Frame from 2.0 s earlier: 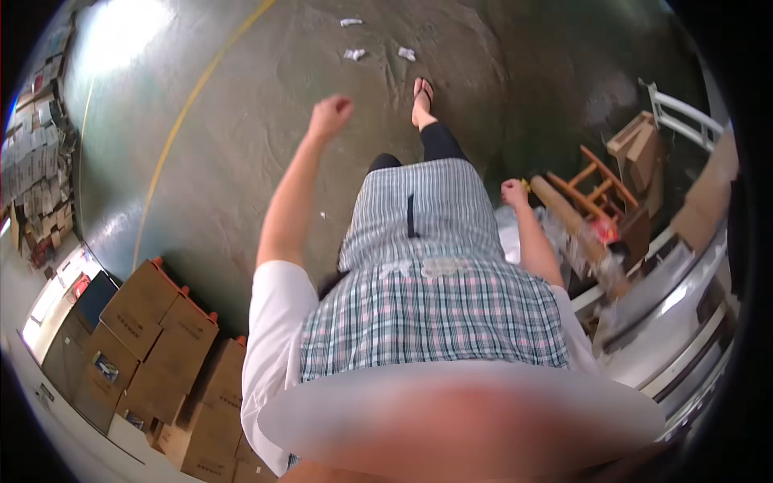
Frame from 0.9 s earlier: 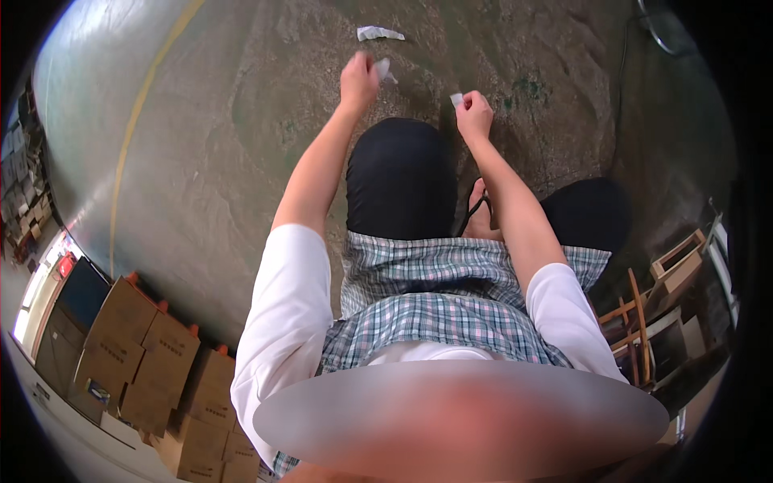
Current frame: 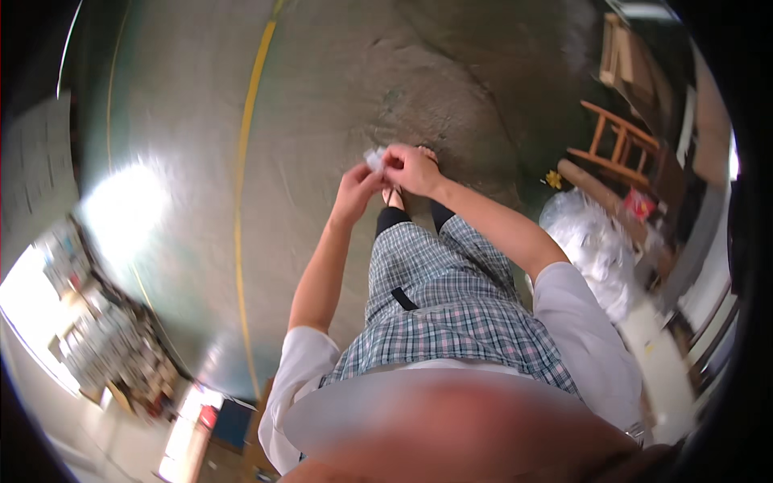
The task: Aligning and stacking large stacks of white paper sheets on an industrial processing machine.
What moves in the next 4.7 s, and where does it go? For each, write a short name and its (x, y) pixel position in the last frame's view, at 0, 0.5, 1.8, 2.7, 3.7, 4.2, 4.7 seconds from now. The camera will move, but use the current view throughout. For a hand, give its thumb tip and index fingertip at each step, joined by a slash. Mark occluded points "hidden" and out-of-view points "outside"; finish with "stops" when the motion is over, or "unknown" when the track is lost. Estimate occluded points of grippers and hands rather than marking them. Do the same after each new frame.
small white paper scrap: (374, 162) (418, 202) (564, 284) hidden hidden hidden hidden
clear plastic bag of waste paper: (589, 248) (589, 248) (589, 248) (576, 281) (597, 301) (591, 293) (591, 275)
left hand: (380, 173)/(384, 169) (450, 253)/(464, 235) (599, 312)/(595, 313) (586, 298)/(583, 297) (633, 248)/(628, 244) (629, 222)/(624, 219) (650, 264)/(647, 257)
right hand: (386, 169)/(386, 165) (464, 288)/(469, 278) (540, 309)/(539, 307) (547, 277)/(549, 274) (539, 329)/(534, 327) (583, 315)/(578, 325) (585, 245)/(583, 243)

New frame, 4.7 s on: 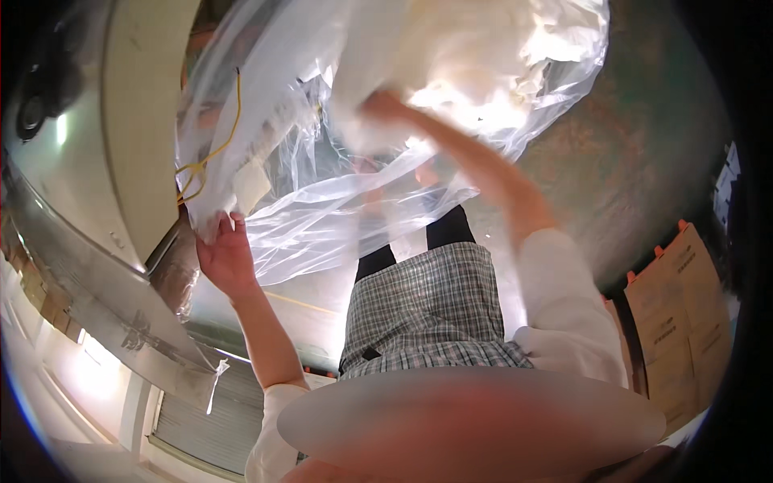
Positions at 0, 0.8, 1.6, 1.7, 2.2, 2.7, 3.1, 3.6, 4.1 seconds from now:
clear plastic bag of waste paper: (399, 121) (405, 124) (418, 121) (452, 118) (464, 118) (422, 95) (422, 95) (422, 95) hidden
left hand: (197, 238)/(200, 211) (219, 186)/(226, 151) (303, 123)/(303, 108) (297, 133)/(296, 122) (310, 183)/(318, 164) (332, 178)/(338, 168) (285, 282)/(287, 274) (270, 308)/(275, 304) (199, 284)/(204, 281)
right hand: (373, 89)/(382, 74) (396, 96)/(394, 89) (562, 177)/(568, 165) (618, 217)/(613, 201) (577, 170)/(577, 177) (548, 148)/(566, 142) (468, 173)/(470, 167) (214, 340)/(207, 329) (91, 319)/(90, 314)

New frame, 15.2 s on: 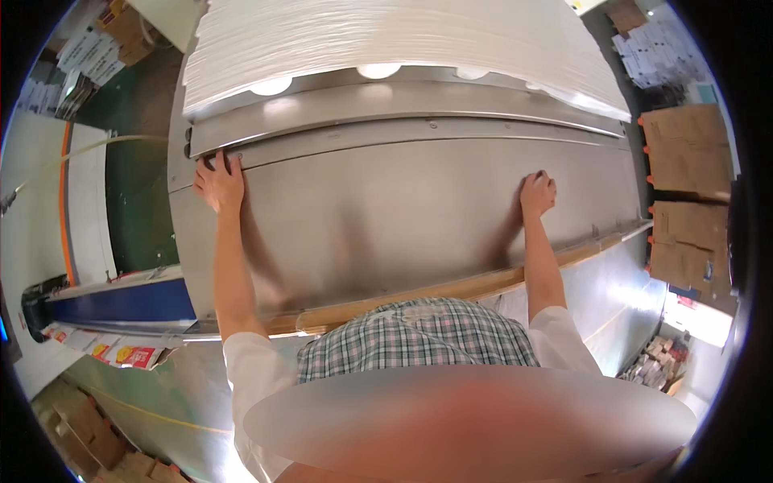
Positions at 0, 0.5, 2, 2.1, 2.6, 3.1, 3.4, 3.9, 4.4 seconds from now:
long stack of folded white paper: (401, 54) (401, 54) (379, 56) (374, 58) (417, 63) (482, 67) (490, 79) (460, 86) (468, 164)
left hand: (232, 159)/(217, 150) (179, 104)/(179, 104) (290, 104)/(292, 62) (285, 108)/(287, 67) (269, 109)/(270, 63) (228, 128)/(226, 83) (215, 137)/(213, 92) (207, 108)/(203, 74) (175, 191)/(158, 151)
right hand: (534, 176)/(544, 172) (538, 178)/(547, 175) (492, 111)/(491, 99) (398, 84)/(393, 68) (411, 48)/(424, 46) (570, 110)/(553, 75) (607, 120)/(599, 94) (622, 108)/(622, 91) (641, 154)/(646, 139)

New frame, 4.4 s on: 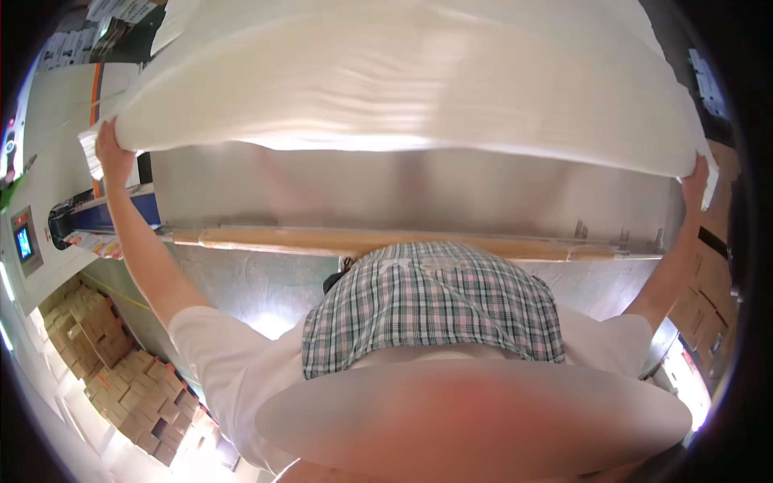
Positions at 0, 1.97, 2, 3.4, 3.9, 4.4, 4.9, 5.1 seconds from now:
long stack of folded white paper: (405, 103) (373, 128) (364, 126) (249, 138) (246, 123) (254, 122) (273, 118) (294, 111)
left hand: (135, 131)/(119, 108) (326, 160)/(320, 135) (319, 161)/(312, 136) (203, 147)/(197, 135) (146, 135)/(155, 131) (153, 124)/(148, 121) (159, 114)/(161, 115) (161, 152)/(166, 152)
right hand: (686, 167)/(695, 151) (348, 110)/(344, 85) (331, 113)/(328, 88) (158, 143)/(154, 140) (184, 153)/(172, 154) (250, 152)/(229, 146) (294, 144)/(277, 136) (295, 138)/(280, 132)

